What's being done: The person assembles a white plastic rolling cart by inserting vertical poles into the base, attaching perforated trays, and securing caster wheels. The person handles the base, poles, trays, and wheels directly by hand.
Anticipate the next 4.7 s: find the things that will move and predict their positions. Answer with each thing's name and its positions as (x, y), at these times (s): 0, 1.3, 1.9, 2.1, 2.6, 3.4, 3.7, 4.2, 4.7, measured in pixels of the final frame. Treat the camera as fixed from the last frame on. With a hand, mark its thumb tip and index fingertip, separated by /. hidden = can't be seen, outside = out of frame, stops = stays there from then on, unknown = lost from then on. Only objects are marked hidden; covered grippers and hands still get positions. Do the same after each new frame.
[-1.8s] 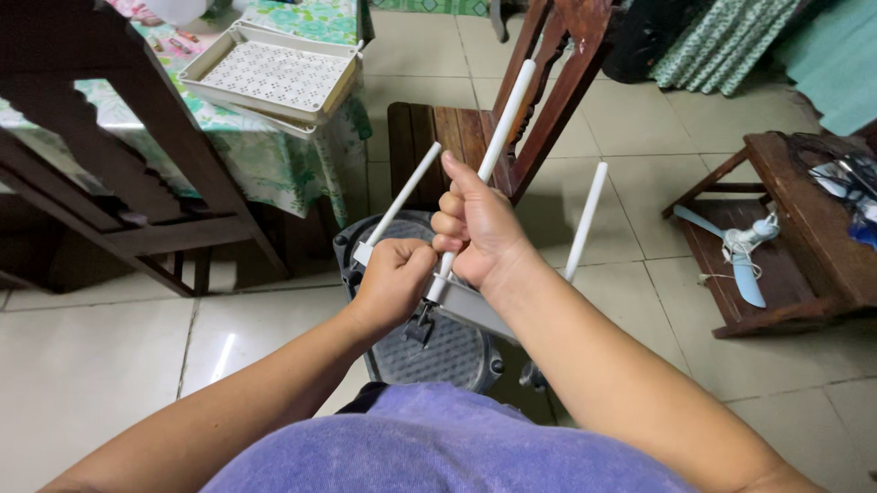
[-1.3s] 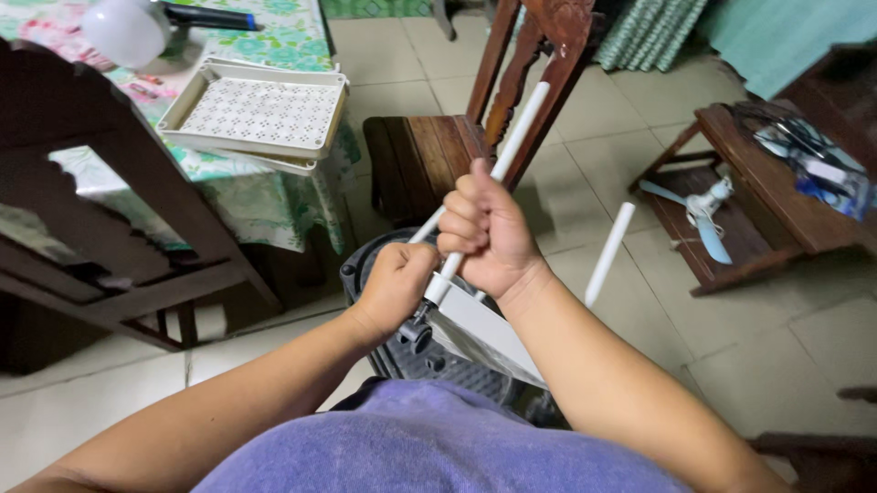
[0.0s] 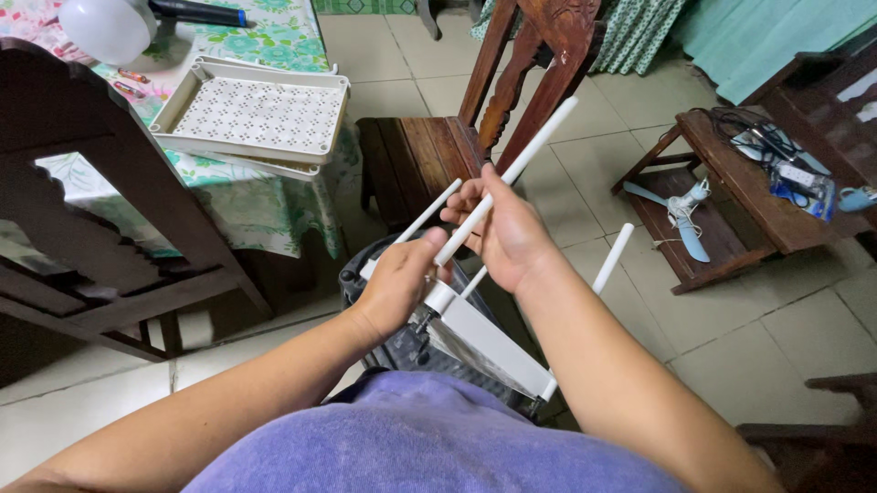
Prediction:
white cart base tray with caster wheels: (473, 336) (440, 262) (454, 272) (454, 280) (457, 279) (464, 320) (458, 320) (461, 322) (439, 322)
white plastic pole: (507, 179) (319, 86) (242, 98) (266, 115) (286, 110) stops
white plastic pole: (608, 267) (556, 197) (566, 191) (568, 202) (525, 183) (478, 192) (465, 202) (473, 208) (489, 202)
white plastic pole: (422, 219) (390, 168) (435, 192) (444, 200) (452, 196) (391, 215) (388, 230) (400, 236) (365, 208)
white plastic pole: (474, 282) (470, 207) (519, 217) (526, 226) (534, 209) (483, 185) (460, 174) (459, 179) (459, 184)
left hand: (436, 237)/(445, 280) (344, 177)/(364, 200) (294, 118)/(289, 125) (294, 118)/(295, 123) (451, 215)/(467, 222) (503, 167)/(491, 224) (488, 177)/(478, 230) (493, 200)/(488, 233) (500, 177)/(488, 237)
right hand: (490, 166)/(468, 193) (519, 268)/(472, 280) (527, 280)/(489, 283) (531, 291)/(494, 295) (517, 272)/(493, 283) (511, 286)/(497, 302) (496, 296)/(486, 322) (492, 300)/(480, 318) (492, 292)/(474, 326)

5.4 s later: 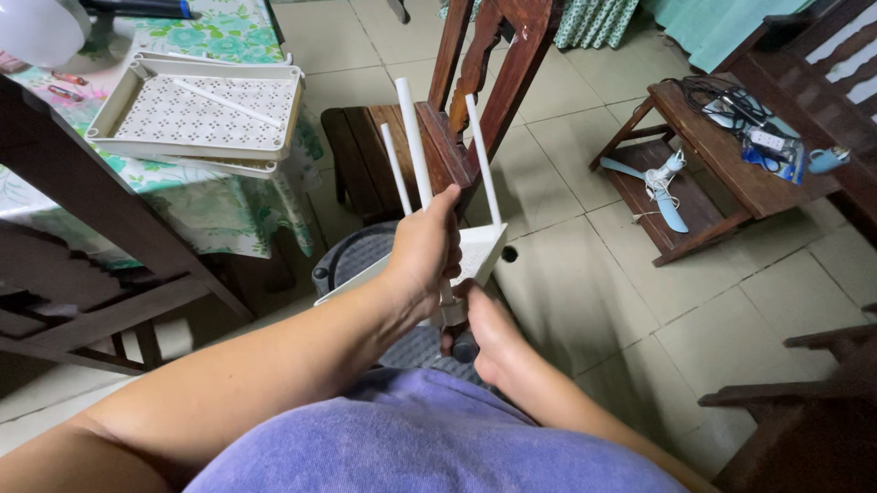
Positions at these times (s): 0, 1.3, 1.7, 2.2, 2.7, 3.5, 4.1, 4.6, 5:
white cart base tray with caster wheels: (445, 267) (430, 243) (422, 257) (361, 282) (430, 264) (467, 298) (451, 345) (468, 289) (427, 341)
white plastic pole: (423, 189) (427, 157) (422, 166) (433, 163) (449, 170) (496, 214) (569, 260) (494, 232) (527, 242)
white plastic pole: (397, 175) (400, 133) (375, 173) (299, 172) (393, 159) (402, 204) (352, 245) (349, 242) (346, 239)
white plastic pole: (484, 160) (492, 117) (460, 154) (396, 123) (480, 126) (486, 165) (437, 166) (501, 146) (433, 169)
left hand: (453, 190)/(445, 228) (451, 160)/(433, 216) (443, 169)/(449, 194) (454, 162)/(424, 210) (443, 176)/(465, 227) (498, 233)/(482, 248) (538, 232)/(511, 281) (491, 227)/(496, 262) (510, 221)/(485, 273)
right hand: (465, 283)/(447, 296) (458, 248)/(443, 264) (452, 256)/(438, 273) (443, 250)/(428, 282) (458, 253)/(450, 277) (493, 275)/(483, 298) (492, 302)/(480, 332) (487, 294)/(483, 314) (484, 290)/(474, 330)

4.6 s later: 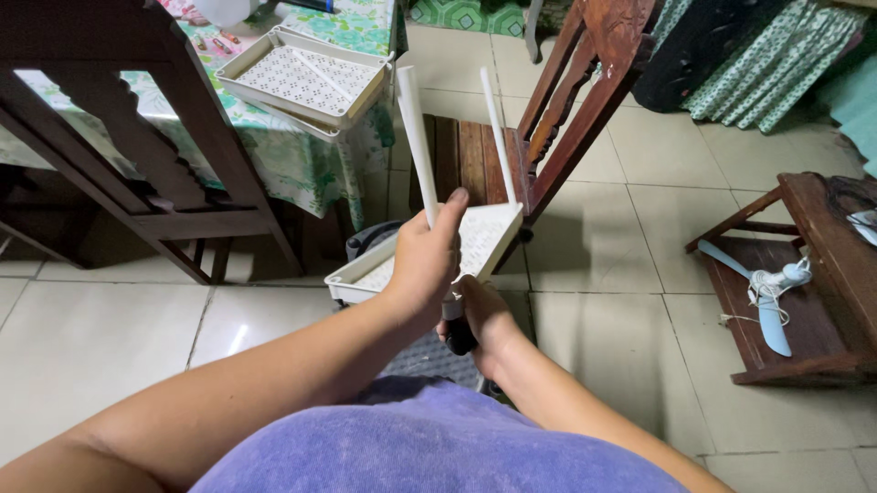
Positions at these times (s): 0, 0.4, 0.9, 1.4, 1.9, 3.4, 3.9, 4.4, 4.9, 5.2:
white cart base tray with caster wheels: (432, 257) (372, 279) (436, 258) (401, 275) (395, 253) (396, 230) (404, 225) (444, 245) (452, 254) (443, 269)
white plastic pole: (426, 175) (437, 182) (456, 172) (450, 171) (364, 147) (305, 79) stops
white plastic pole: (331, 166) (332, 165) (421, 153) (341, 174) (371, 181) (400, 143) (378, 109) (366, 106) (371, 145) (430, 152)
white plastic pole: (499, 137) (425, 134) (507, 152) (434, 157) (453, 158) (475, 164) (465, 133) (452, 136) (393, 170) (378, 161)
left hand: (458, 199)/(454, 232) (467, 190)/(432, 230) (463, 214)/(451, 230) (457, 202)/(471, 218) (383, 159)/(385, 178) (343, 140)/(341, 146) (372, 156)/(382, 169) (365, 150)/(369, 173) (376, 182)/(374, 211) (425, 210)/(420, 237)
right hand: (458, 278)/(448, 295) (453, 270)/(430, 301) (469, 273)/(456, 286) (463, 264)/(454, 288) (448, 267)/(436, 279) (449, 261)/(429, 266) (461, 252)/(435, 250) (562, 271)/(540, 283) (585, 291)/(587, 294) (451, 315)/(473, 269)

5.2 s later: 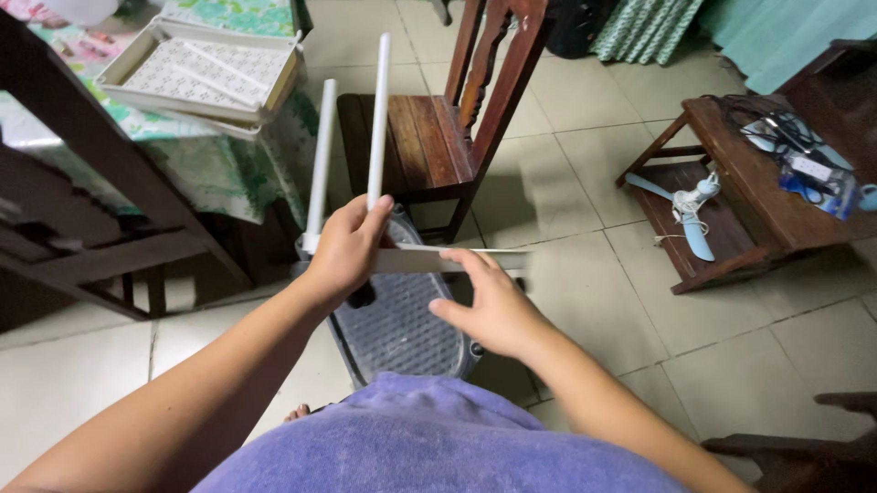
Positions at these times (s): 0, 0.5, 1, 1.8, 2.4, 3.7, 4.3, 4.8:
white cart base tray with caster wheels: (418, 259) (431, 255) (436, 272) (384, 249) (428, 287) (426, 265) (425, 266) (435, 263)
white plastic pole: (378, 137) (364, 123) (365, 143) (337, 108) (344, 181) (366, 137) (364, 139) (362, 146)
white plastic pole: (322, 157) (283, 163) (309, 141) (268, 122) (329, 176) (308, 147) (311, 147) (330, 136)
left hand: (387, 201)/(386, 230) (412, 196)/(413, 227) (384, 112)/(361, 166) (367, 108)/(344, 158) (371, 186)/(345, 212) (364, 99)/(373, 148) (396, 138)/(377, 164) (377, 127)/(367, 168)
right hand: (438, 304)/(449, 252) (449, 287)/(449, 237) (414, 303)/(417, 267) (363, 276)/(367, 242) (350, 304)/(353, 276) (377, 285)/(383, 265) stops

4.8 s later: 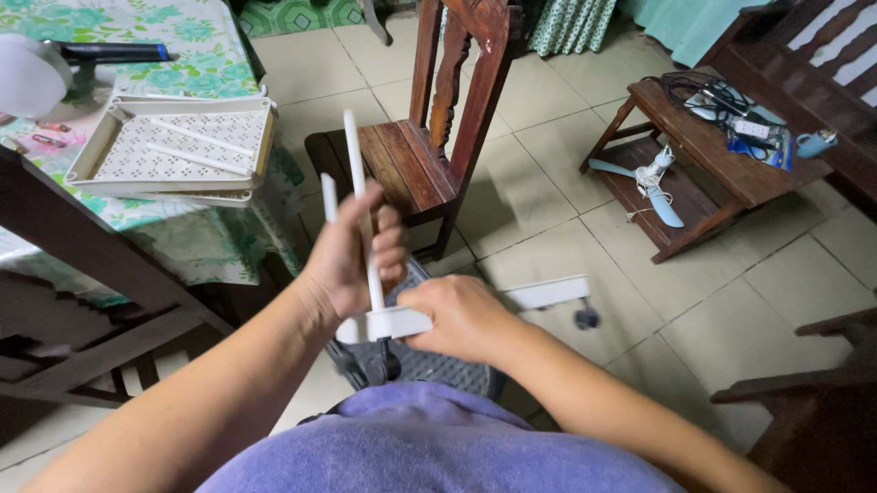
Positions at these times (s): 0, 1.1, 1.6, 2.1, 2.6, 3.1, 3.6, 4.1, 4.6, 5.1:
white cart base tray with caster wheels: (459, 307) (471, 323) (449, 322) (498, 319) (429, 324) (506, 321) (411, 328) (483, 306) (445, 317) (462, 309)
white plastic pole: (363, 208) (367, 228) (371, 201) (373, 233) (382, 208) (368, 265) (383, 196) (362, 231) (374, 212) (363, 208)
white plastic pole: (330, 205) (350, 310) (336, 200) (385, 250) (315, 237) (406, 280) (310, 222) (355, 284) (346, 274) (335, 261)
left hand: (374, 187)/(373, 229) (353, 174)/(374, 204) (392, 176)/(385, 212) (393, 216)/(386, 254) (383, 179)/(399, 197) (376, 253)/(391, 271) (372, 186)/(411, 184) (377, 219)/(392, 239) (345, 188)/(389, 207) (387, 190)/(390, 207)
right hand: (405, 342)/(411, 324) (406, 356)/(415, 338) (387, 340)/(399, 326) (412, 351)/(405, 336) (398, 339)/(401, 322) (412, 365)/(408, 354) (403, 338)/(402, 324) (402, 349)/(404, 331) (409, 338)/(406, 321) (399, 340)/(404, 318)

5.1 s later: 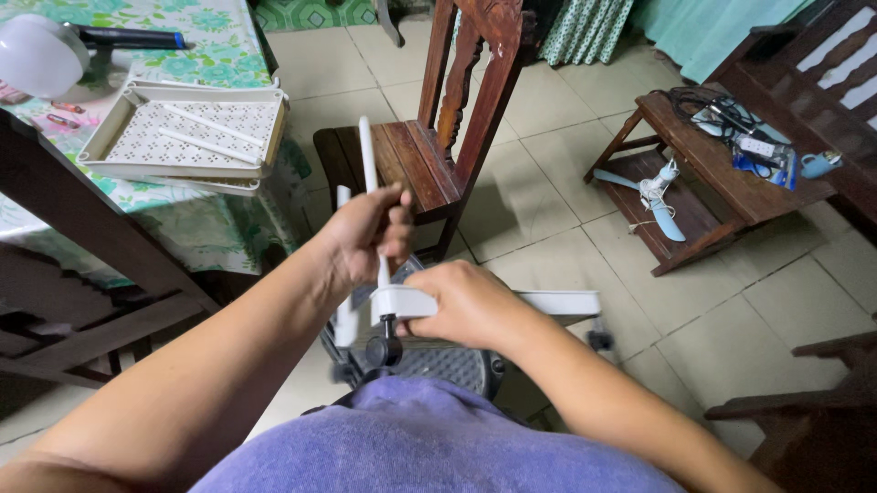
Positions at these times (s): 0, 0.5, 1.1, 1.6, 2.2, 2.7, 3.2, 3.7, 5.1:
white cart base tray with caster wheels: (466, 307) (461, 306) (512, 285) (402, 307) (387, 305) (358, 294) (356, 301) (415, 268) (440, 295)
white plastic pole: (374, 203) (388, 198) (361, 196) (272, 204) (231, 165) (195, 156) stops
white plastic pole: (344, 253) (350, 299) (390, 230) (323, 236) (335, 212) (304, 200) (285, 210) (313, 187) (387, 208)
left hand: (397, 187)/(400, 203) (368, 185)/(404, 196) (375, 205)/(370, 220) (285, 203)/(294, 212) (213, 150)/(222, 146) (252, 193)/(261, 191) (254, 217)/(270, 227) (308, 178)/(322, 198) (414, 208)/(407, 255)
right hand: (404, 333)/(410, 312) (420, 324)/(415, 308) (422, 320)/(421, 303) (403, 315)/(397, 301) (402, 303)/(400, 285) (374, 294)/(373, 276) (378, 301)/(371, 280) (493, 265)/(512, 215) (460, 291)/(435, 303)

